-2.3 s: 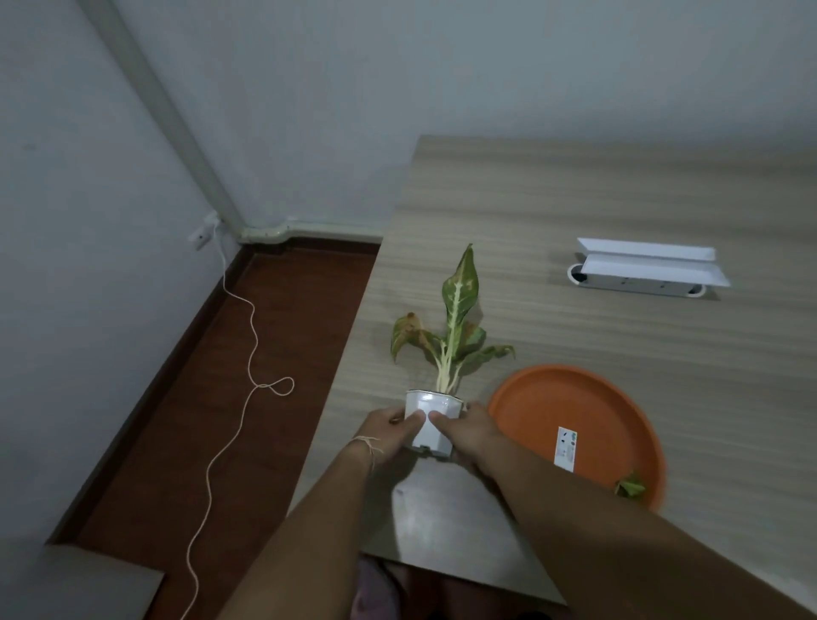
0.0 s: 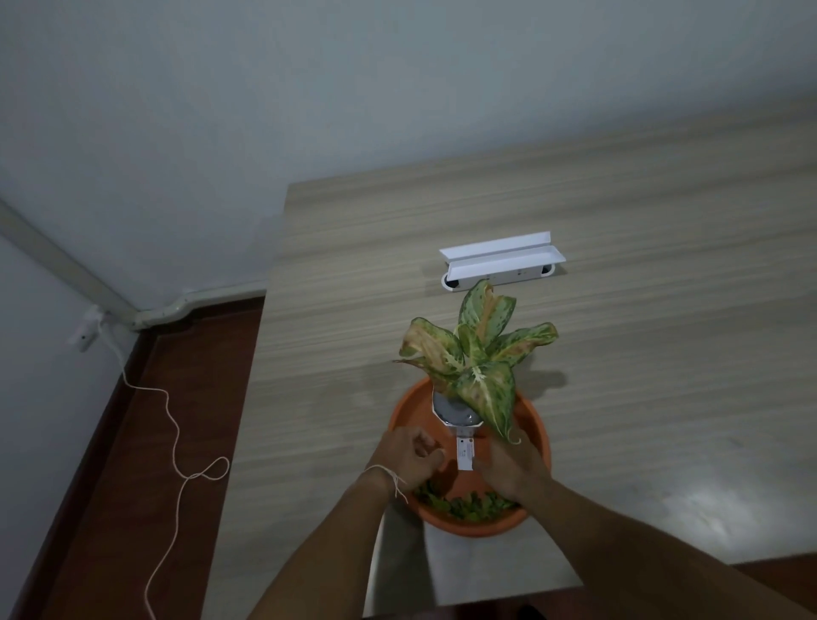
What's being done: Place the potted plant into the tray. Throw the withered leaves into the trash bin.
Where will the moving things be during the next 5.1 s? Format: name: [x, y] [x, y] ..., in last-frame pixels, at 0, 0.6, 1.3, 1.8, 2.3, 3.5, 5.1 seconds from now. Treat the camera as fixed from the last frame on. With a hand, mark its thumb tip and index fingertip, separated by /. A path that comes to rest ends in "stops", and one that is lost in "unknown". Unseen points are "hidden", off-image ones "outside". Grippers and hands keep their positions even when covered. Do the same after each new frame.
bunch of withered leaves: [438, 502] hidden hidden [434, 487] [390, 474] outside outside
bunch of withered leaves: [472, 509] [453, 504] [470, 506] [481, 507] [429, 483] outside outside
left hand: [445, 451]/[435, 448] [439, 503]/[438, 487] [440, 501]/[441, 489] [422, 480]/[430, 481] [368, 483]/[378, 482] outside outside
right hand: [471, 456]/[479, 419] [449, 505]/[448, 491] [444, 497]/[450, 500] [465, 471]/[461, 479] [429, 473]/[424, 477] outside outside

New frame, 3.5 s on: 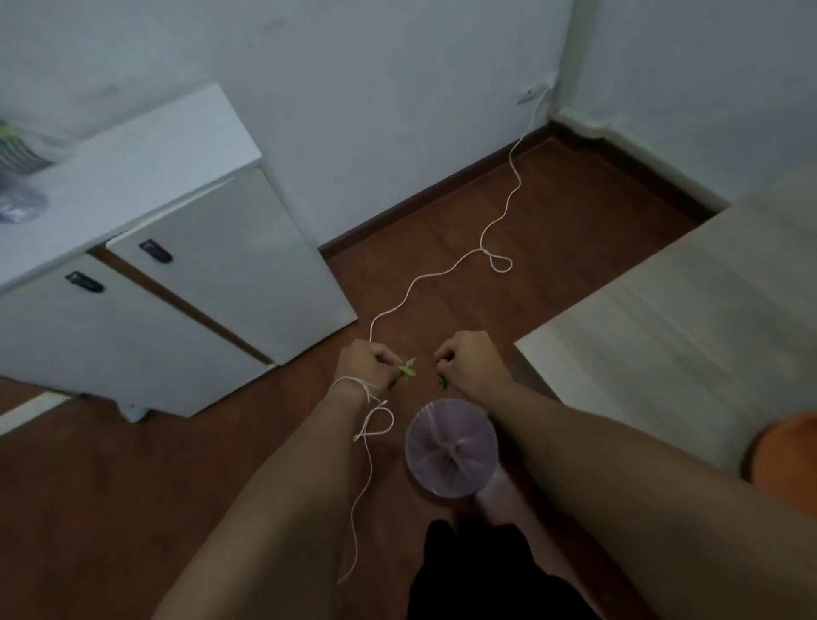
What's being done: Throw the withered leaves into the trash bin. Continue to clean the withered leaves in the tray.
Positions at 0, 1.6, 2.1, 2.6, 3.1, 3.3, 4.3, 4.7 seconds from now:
bunch of withered leaves: [406, 369] [447, 447] [453, 451] stops
bunch of withered leaves: [443, 381] [451, 448] [456, 456] stops
left hand: [399, 376]/[402, 373] [442, 418]/[434, 432] [420, 380]/[419, 373] [487, 328]/[489, 320] [749, 413]/[743, 399] outside outside outside
right hand: [445, 362]/[436, 361] [447, 431]/[446, 435] [461, 374]/[457, 381] [592, 333]/[585, 332] outside outside unknown

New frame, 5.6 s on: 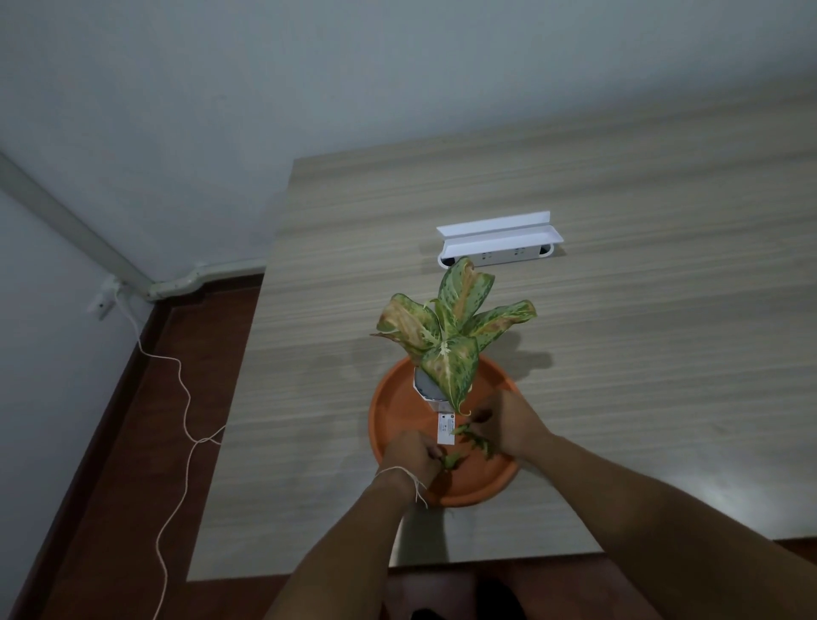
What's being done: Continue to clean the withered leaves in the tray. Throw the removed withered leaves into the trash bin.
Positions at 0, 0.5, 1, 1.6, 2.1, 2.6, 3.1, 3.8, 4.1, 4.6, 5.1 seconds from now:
small bunch of green leaf scraps: [451, 460] [445, 454] [430, 448] [310, 485] outside outside outside outside outside outside hidden
bunch of withered leaves: [475, 438] [479, 443] [471, 438] [376, 444] [188, 579] outside outside outside outside outside hidden
pinch of withered leaf bits: hidden hidden hidden hidden hidden hidden hidden hidden hidden [443, 502] [462, 475]
left hand: [433, 461]/[439, 459] [428, 457]/[438, 456] [418, 457]/[427, 454] [268, 530]/[273, 524] outside outside outside outside outside outside [375, 467]/[380, 465]
right hand: [479, 426]/[483, 436] [483, 430]/[479, 428] [473, 420]/[474, 429] [355, 455]/[350, 459] outside outside outside outside outside [202, 596]/[201, 599] [430, 454]/[442, 451]

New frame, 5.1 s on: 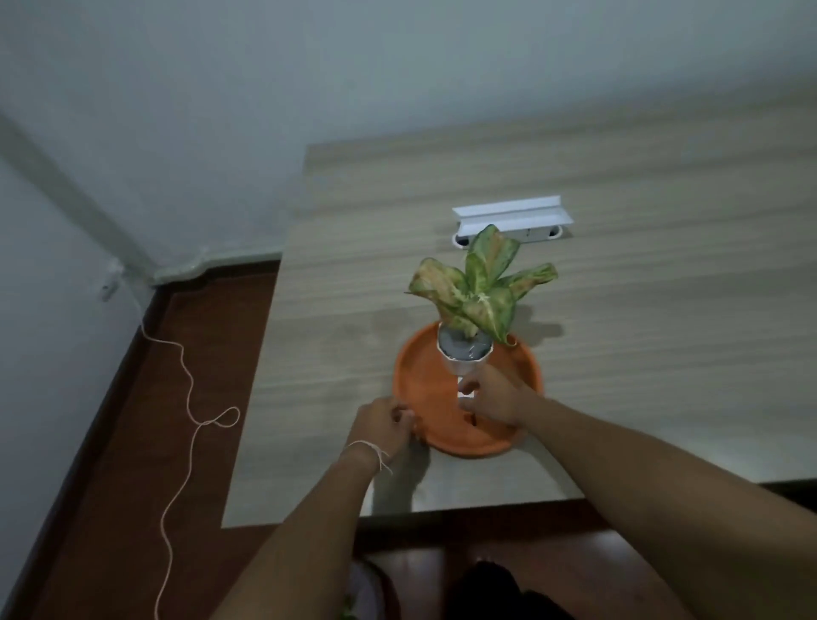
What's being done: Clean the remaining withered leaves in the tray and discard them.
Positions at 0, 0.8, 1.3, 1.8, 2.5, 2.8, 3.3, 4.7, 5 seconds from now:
pinch of withered leaf bits: hidden hidden hidden [464, 395] [450, 397] [443, 398] [432, 400] outside outside
pinch of withered leaf bits: [491, 419] [507, 397] [503, 392] [503, 380] [503, 384] [502, 390] [473, 390] outside outside
left hand: [409, 413]/[411, 413] [495, 406]/[484, 396] [489, 397]/[485, 399] [454, 402]/[460, 408] [486, 419]/[474, 416] [475, 411]/[473, 417] [433, 408]/[429, 414] outside outside
right hand: [458, 404]/[468, 403] [510, 412]/[491, 397] [507, 400]/[499, 398] [512, 389]/[508, 393] [509, 389]/[506, 392] [512, 395]/[513, 398] [481, 390]/[478, 394] outside outside

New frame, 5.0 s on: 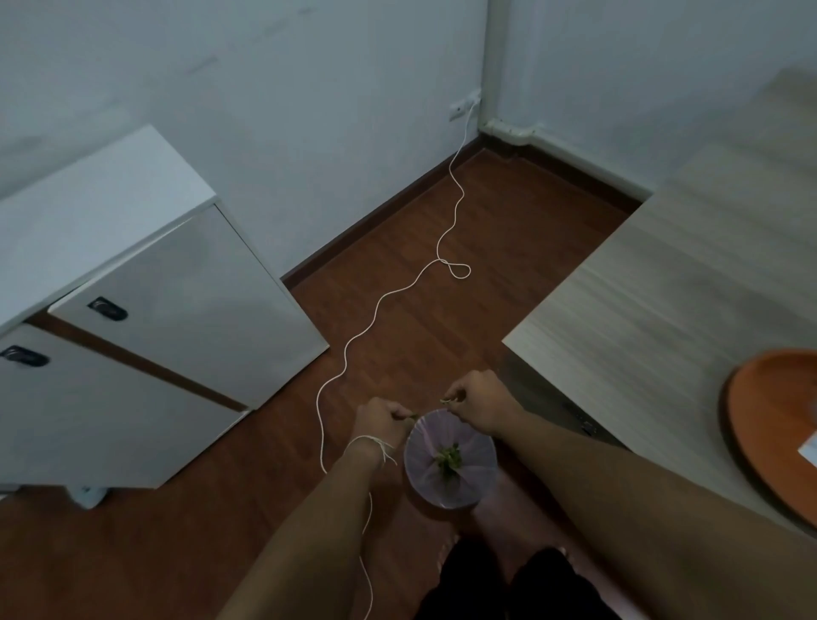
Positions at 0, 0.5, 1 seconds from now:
pinch of withered leaf bits: [416, 417] [439, 431] [451, 456]
pinch of withered leaf bits: [446, 400] [458, 450] [458, 450]
left hand: [412, 423]/[413, 418] [415, 412]/[413, 428] [423, 415]/[421, 433]
right hand: [449, 402]/[447, 404] [451, 410]/[451, 415] [466, 404]/[462, 409]

